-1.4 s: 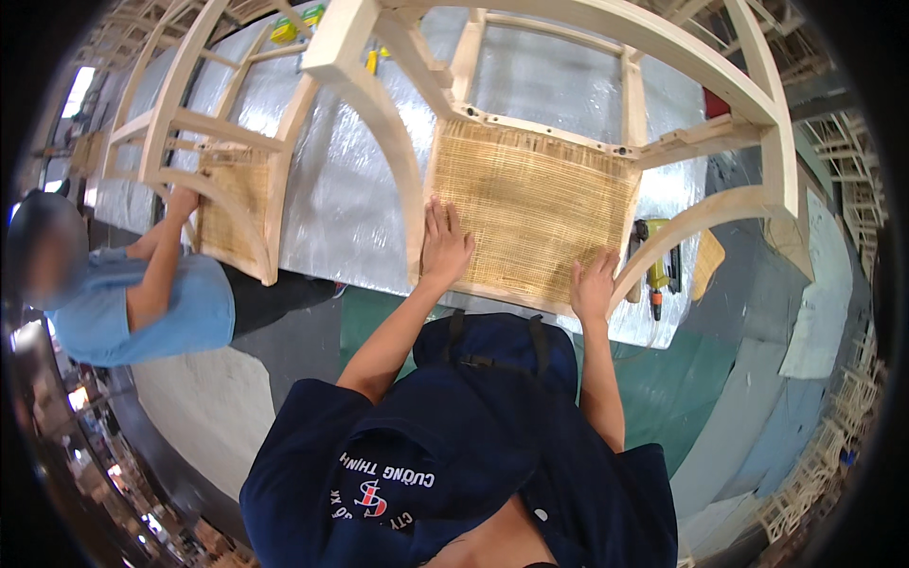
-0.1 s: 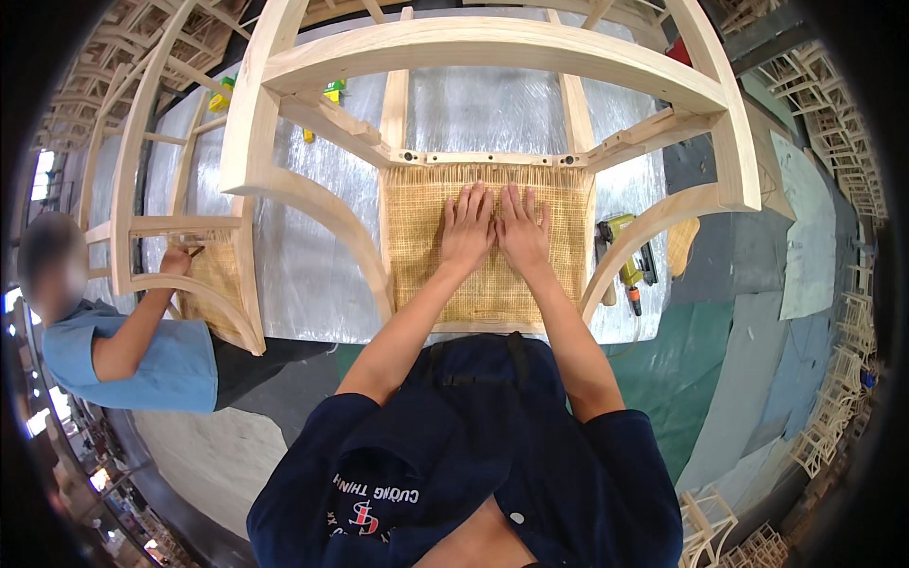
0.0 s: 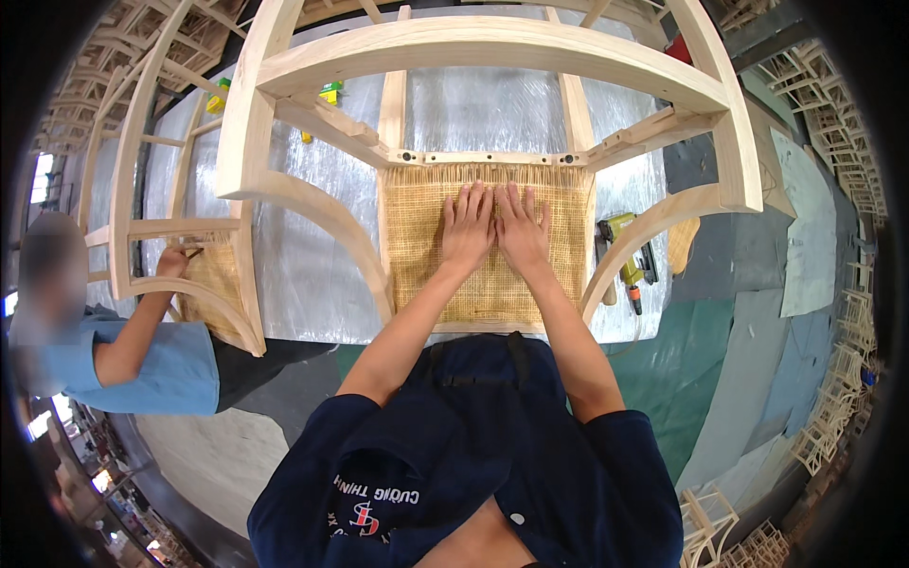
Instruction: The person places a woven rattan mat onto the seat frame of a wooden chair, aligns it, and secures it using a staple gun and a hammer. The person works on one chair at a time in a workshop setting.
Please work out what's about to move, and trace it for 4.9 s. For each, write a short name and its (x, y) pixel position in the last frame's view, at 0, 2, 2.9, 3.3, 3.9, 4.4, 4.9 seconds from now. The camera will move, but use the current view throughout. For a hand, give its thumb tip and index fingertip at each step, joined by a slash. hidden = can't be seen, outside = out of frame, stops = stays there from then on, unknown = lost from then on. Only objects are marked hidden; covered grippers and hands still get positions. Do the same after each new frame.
left hand: (495, 221)/(488, 189) (494, 206)/(491, 170) stops
right hand: (498, 217)/(502, 186) outside (572, 303)/(559, 311) (502, 336)/(497, 303) (498, 331)/(490, 295) (497, 330)/(490, 295) (484, 330)/(467, 301)

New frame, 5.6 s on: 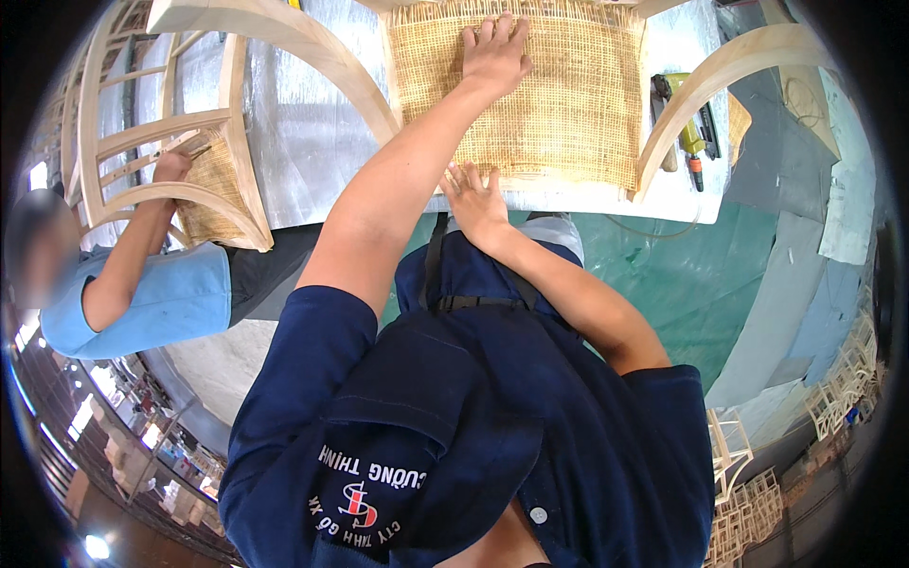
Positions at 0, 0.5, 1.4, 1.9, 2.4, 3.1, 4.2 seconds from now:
left hand: (528, 58)/(525, 20) (526, 61)/(524, 22) (520, 57)/(518, 20) (520, 58)/(518, 21) (522, 56)/(515, 19) (494, 57)/(487, 25) (513, 42)/(505, 32)
right hand: (460, 202)/(437, 169) (441, 203)/(429, 178) (574, 212)/(579, 167) (578, 213)/(591, 167) (575, 205)/(592, 171) (530, 32)/(537, 10) (525, 36)/(533, 19)

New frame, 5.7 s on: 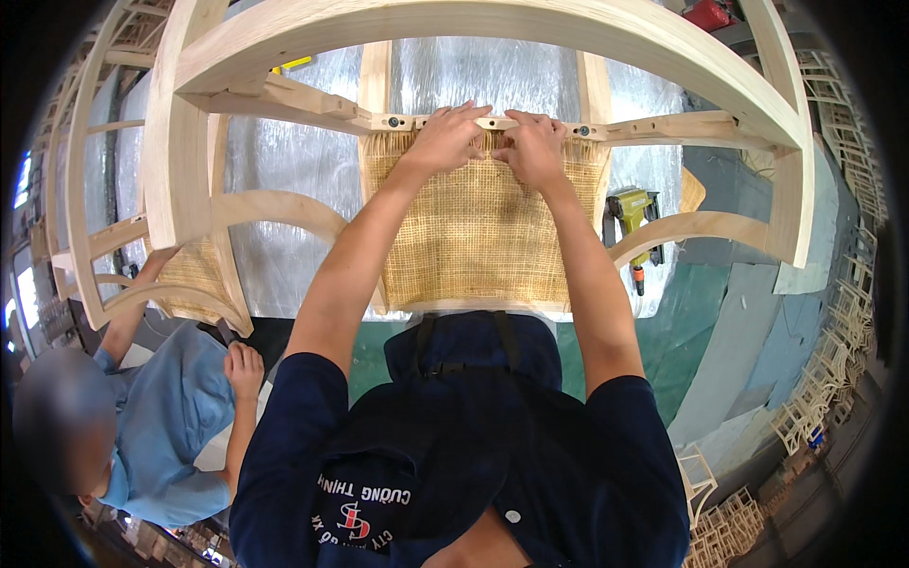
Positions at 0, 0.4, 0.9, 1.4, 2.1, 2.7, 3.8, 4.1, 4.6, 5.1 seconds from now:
wooden-handled chisel: (609, 234) (609, 234) (609, 234) (614, 265) (582, 339) (520, 196) (513, 196) (509, 185) (505, 170) (501, 178)
left hand: (481, 158)/(467, 154) (488, 162)/(477, 157) (485, 154)/(477, 154) (488, 150)/(474, 151) (491, 147)/(478, 150) (493, 153)/(482, 157) stops
right hand: (498, 157)/(506, 149) (498, 157)/(505, 148) (523, 183)/(526, 161) (613, 267)/(623, 256) (566, 353)/(589, 346) (510, 220)/(519, 185) (503, 213)/(510, 189) (500, 201)/(509, 189) stops

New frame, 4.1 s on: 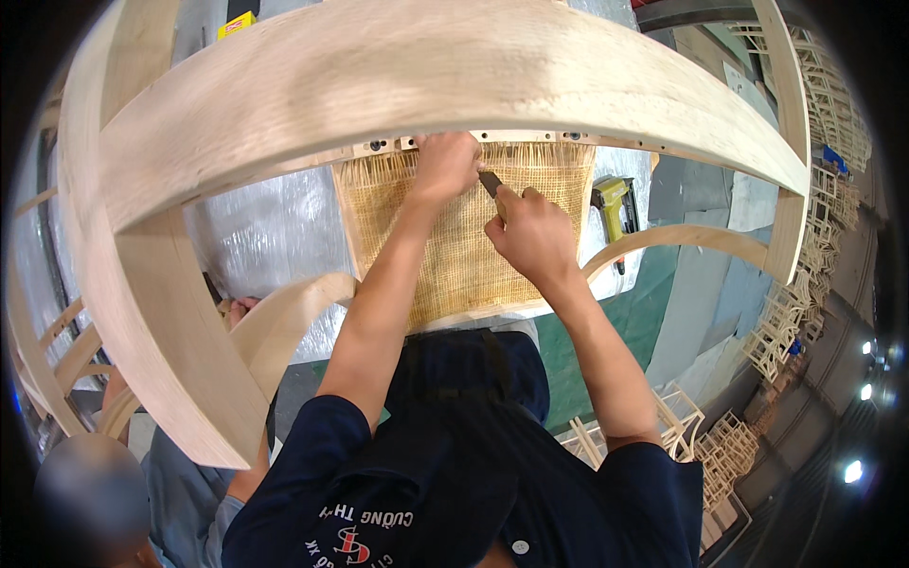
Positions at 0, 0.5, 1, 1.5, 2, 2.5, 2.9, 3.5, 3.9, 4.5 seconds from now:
wooden-handled chisel: (501, 197) (494, 180) (496, 192) (484, 178) (515, 201) (507, 187) (518, 185) (613, 282) (592, 239) (592, 239)
yellow-green pneumatic staple gun: (614, 209) (614, 209) (614, 209) (614, 209) (614, 209) (614, 209) (614, 209) (614, 209) (612, 212) (642, 245)
left hand: (477, 168)/(468, 172) (465, 166)/(471, 167) (464, 162)/(469, 166) (474, 164)/(474, 165) (474, 173)/(475, 162) (473, 184)/(476, 163) (464, 186)/(470, 157) (496, 266)/(490, 239) (477, 281)/(472, 258) (437, 327)/(440, 322)
right hand: (501, 219)/(507, 205) (498, 207)/(506, 201) (500, 214)/(507, 202) (484, 204)/(493, 193) (512, 223)/(522, 206) (508, 207)/(514, 192) (517, 204)/(529, 176) (605, 283)/(614, 274) (600, 234)/(609, 224) (630, 242)/(647, 229)

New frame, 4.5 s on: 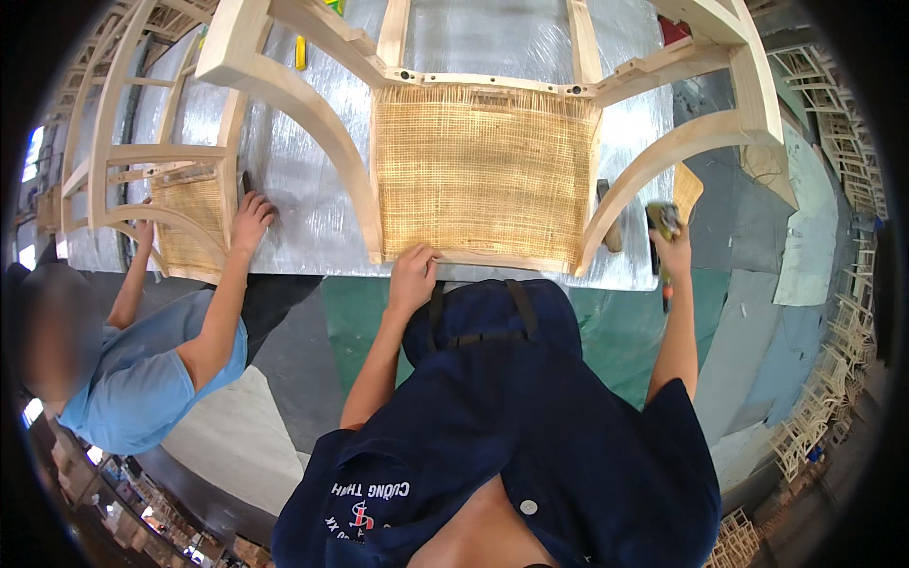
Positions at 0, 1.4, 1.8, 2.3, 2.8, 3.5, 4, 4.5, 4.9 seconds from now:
yellow-green pneumatic staple gun: (663, 236) (506, 158) (505, 155) (517, 156) (519, 157) (610, 307) (559, 205) (523, 155) (525, 155)
left hand: (433, 259)/(437, 256) (395, 185)/(384, 199) (396, 186)/(384, 198) (394, 190)/(384, 201) (386, 183)/(382, 191) (373, 265)/(368, 270) (441, 270)/(434, 270) (422, 255)/(418, 254) (422, 252)/(418, 253)
right hand: (649, 228)/(671, 223) (494, 145)/(495, 145) (492, 141)/(493, 147) (502, 142)/(504, 145) (509, 149)/(510, 152) (604, 313)/(598, 294) (545, 193)/(540, 188) (510, 140)/(509, 141) (510, 139)/(510, 139)

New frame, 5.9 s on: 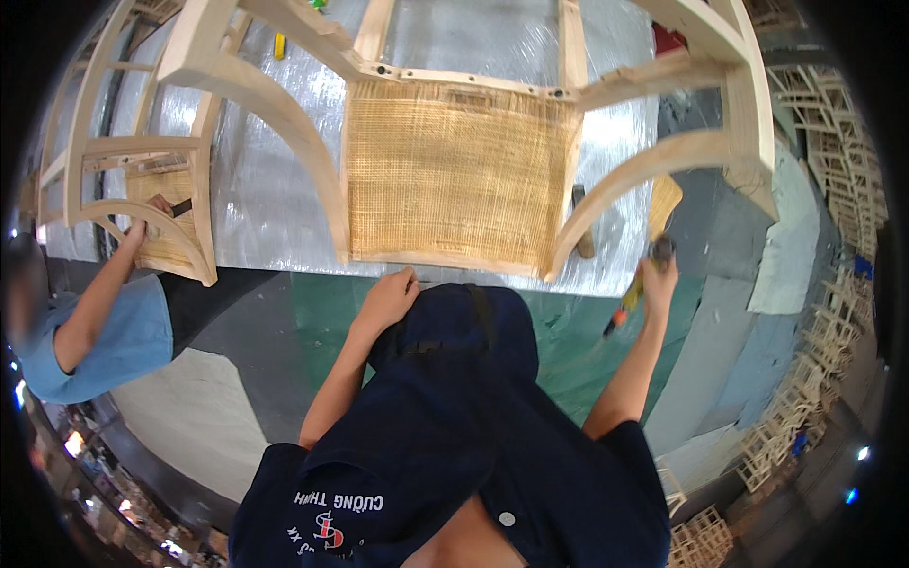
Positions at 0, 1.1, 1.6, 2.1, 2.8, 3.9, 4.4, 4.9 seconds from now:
wooden-handled chisel: (582, 234) (582, 234) (582, 234) (582, 234) (589, 236) (573, 216) stops
yellow-green pneumatic staple gun: (648, 270) (615, 193) stops
left hand: (418, 283)/(412, 280) (537, 200)/(545, 157) (550, 205)/(547, 158) (538, 252)/(542, 211) (535, 256)/(544, 216) (545, 245)/(549, 217) (548, 252)/(548, 229) (553, 253)/(555, 233)
right hand: (641, 257)/(654, 239) (594, 172)/(573, 165) (562, 164)/(556, 162) (549, 163)/(558, 168) (580, 251)/(595, 235) (567, 218)/(582, 214) (569, 220)/(580, 215) (565, 226)/(579, 221)

